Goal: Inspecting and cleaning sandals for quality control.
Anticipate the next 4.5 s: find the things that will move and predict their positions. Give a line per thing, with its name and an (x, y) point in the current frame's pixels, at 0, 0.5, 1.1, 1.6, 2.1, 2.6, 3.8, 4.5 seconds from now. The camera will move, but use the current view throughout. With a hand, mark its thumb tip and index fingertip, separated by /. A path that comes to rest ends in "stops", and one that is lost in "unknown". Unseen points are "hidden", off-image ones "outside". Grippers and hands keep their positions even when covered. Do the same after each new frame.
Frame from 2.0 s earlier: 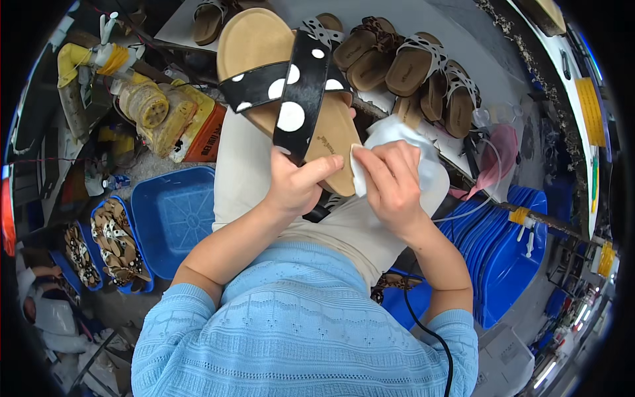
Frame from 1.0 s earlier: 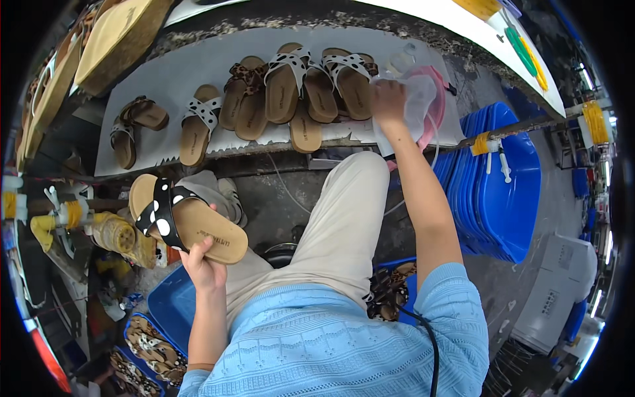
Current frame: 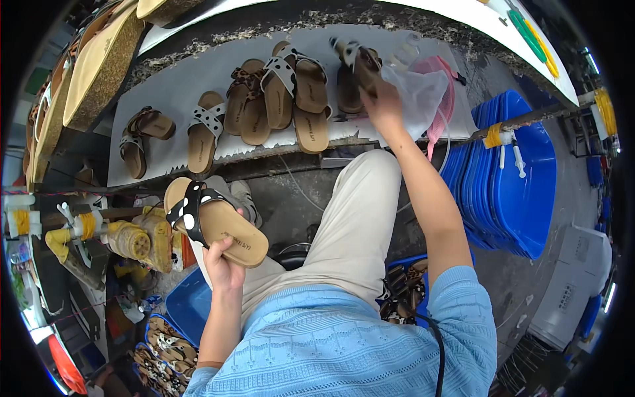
black cross-strap sandal with large white dots: (214, 221) (213, 224) (232, 216) (227, 225) (218, 231) (213, 219) (197, 234) (198, 229)
white cleaning cloth: (415, 99) (415, 99) (415, 99) (417, 106) (434, 86) (459, 129) hidden hidden
white cross-strap sandal with black dots: (361, 65) (324, 63) stops
leopard-print strap sandal: (348, 91) (357, 74) (344, 77) (346, 82) stops
left hand: (230, 241)/(217, 210) (229, 245)/(217, 215) (244, 237)/(241, 206) (241, 245)/(235, 213) (231, 250)/(223, 220) (238, 243)/(229, 200) (213, 252)/(207, 219) (210, 247)/(201, 214)
right hand: (355, 99)/(365, 80) (345, 100)/(365, 81) (338, 108)/(358, 88) (381, 119)/(384, 109) (448, 73)/(445, 69) (457, 107)/(456, 102) (437, 54)/(439, 50) (428, 43)/(432, 39)

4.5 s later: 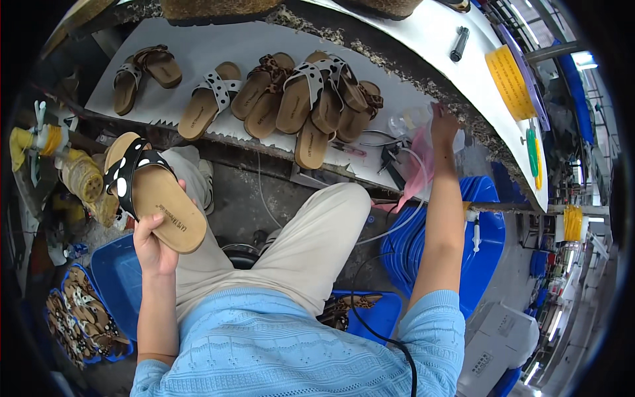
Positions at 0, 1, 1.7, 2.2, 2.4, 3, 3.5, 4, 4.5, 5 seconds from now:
black cross-strap sandal with large white dots: (153, 193) (133, 193) (140, 199) (80, 230) (55, 258) (54, 266) (66, 260) (67, 253) (67, 252) (56, 263)
white cleaning cloth: hidden (431, 119) (272, 220) (197, 270) (151, 279) (99, 277) (69, 239) (79, 233) (79, 235) (101, 248)
left hand: (160, 218)/(160, 178) (162, 219)/(149, 169) (176, 234)/(164, 179) (106, 236)/(87, 217) (65, 247)/(53, 247) (63, 256)/(50, 252) (93, 266)/(73, 240) (97, 261)/(77, 233) (95, 262)/(77, 234) (72, 256)/(55, 249)
right hand: (433, 106)/(438, 104) (443, 105)/(450, 109) (295, 239)/(290, 230) (217, 237)/(225, 233) (163, 246)/(168, 238) (114, 244)/(109, 236) (105, 250)/(91, 246) (115, 244)/(99, 239) (112, 246)/(99, 241) (117, 229)/(118, 225)

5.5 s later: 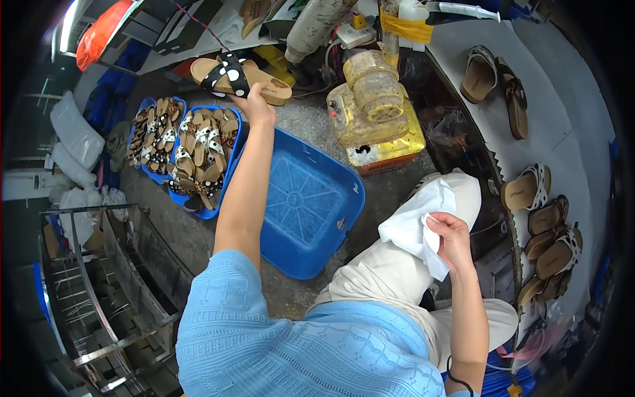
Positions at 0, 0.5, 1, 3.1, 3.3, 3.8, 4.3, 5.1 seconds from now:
black cross-strap sandal with large white dots: (240, 79) (250, 80) (250, 79) (240, 76) (242, 76) (314, 144) (360, 167) (377, 176)
white cleaning cloth: (419, 226) (416, 227) (415, 226) (416, 224) (415, 224) (413, 217) (445, 216) (443, 220)
left hand: (264, 85)/(236, 77) (273, 87)/(248, 75) (276, 88)/(249, 74) (267, 86)/(237, 72) (268, 86)/(237, 72) (343, 183)/(321, 143) (388, 221)/(380, 174) (399, 228)/(393, 182)
right hand: (429, 222)/(428, 217) (426, 223)/(425, 218) (425, 223)/(424, 218) (424, 222)/(423, 217) (424, 223)/(423, 217) (397, 219)/(402, 210) (407, 227)/(410, 210) (412, 231)/(415, 226)

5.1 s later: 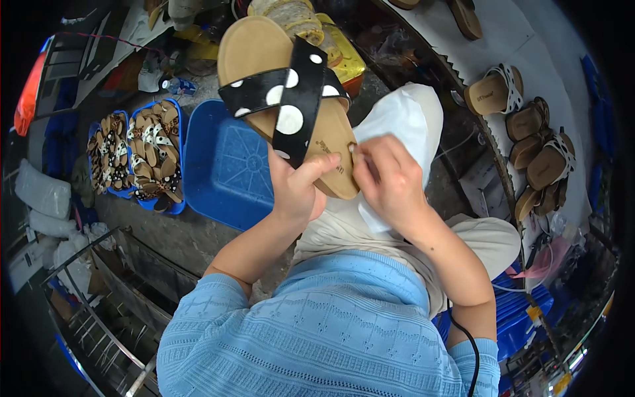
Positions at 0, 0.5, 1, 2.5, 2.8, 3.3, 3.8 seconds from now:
black cross-strap sandal with large white dots: (292, 107) (287, 104) (161, 96) (153, 64) stops
white cleaning cloth: (395, 137) (395, 137) (374, 129) hidden (379, 134) hidden hidden
left hand: (337, 159)/(315, 108) (332, 157)/(312, 105) (191, 99)/(168, 87) (176, 64)/(145, 63) stops
right hand: (361, 159)/(362, 152) (357, 160)/(358, 154) (395, 136)/(398, 132) unknown

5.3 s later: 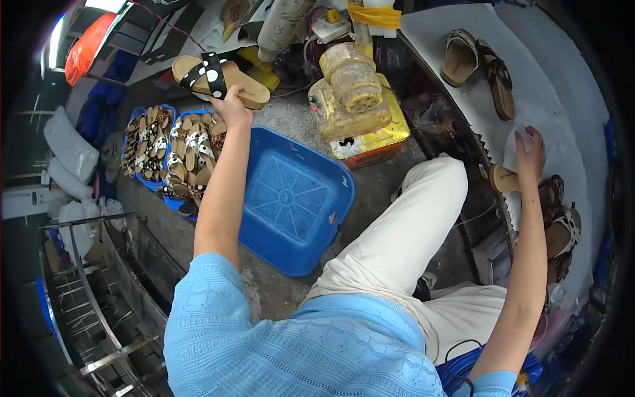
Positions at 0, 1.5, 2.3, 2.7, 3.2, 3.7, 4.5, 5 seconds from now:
black cross-strap sandal with large white dots: (220, 80) (379, 173) (366, 175) (336, 164) (230, 104) (223, 75) (346, 157) (435, 212)
white cleaning cloth: (518, 151) (522, 138) stops
left hand: (241, 84)/(215, 77) (406, 243)/(407, 178) (389, 228)/(390, 179) (354, 201)/(362, 166) (252, 108)/(233, 98) (243, 78)/(218, 71) (361, 202)/(362, 160) (431, 275)/(446, 233)
right hand: (525, 132)/(532, 129) (439, 240)/(433, 227) (416, 233)/(411, 226) (380, 203)/(382, 206) (419, 194)/(401, 198) (402, 199)/(394, 192) (387, 222)/(387, 197) (442, 271)/(437, 260)

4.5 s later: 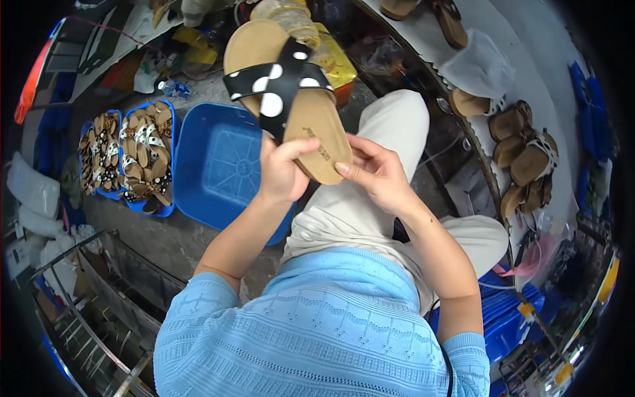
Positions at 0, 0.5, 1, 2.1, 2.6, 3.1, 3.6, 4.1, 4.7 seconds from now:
black cross-strap sandal with large white dots: (288, 100) (395, 138) (450, 190) (465, 237) (488, 292) (462, 326) (458, 332) (425, 366) (443, 342)
left hand: (312, 142)/(305, 100) (407, 206)/(413, 159) (448, 245)/(462, 202) (445, 299)/(472, 261) (472, 310)/(490, 285) (463, 342)/(468, 327) (480, 320)/(463, 323) (466, 271)/(483, 269) (496, 333)/(469, 346)
right hand: (345, 159)/(341, 135) (418, 203)/(410, 193) (452, 253)/(448, 234) (452, 285)/(444, 279) (484, 324)/(492, 301) (497, 328)/(499, 316) (491, 336)/(494, 325) (415, 391)/(418, 388) (479, 348)/(483, 337)

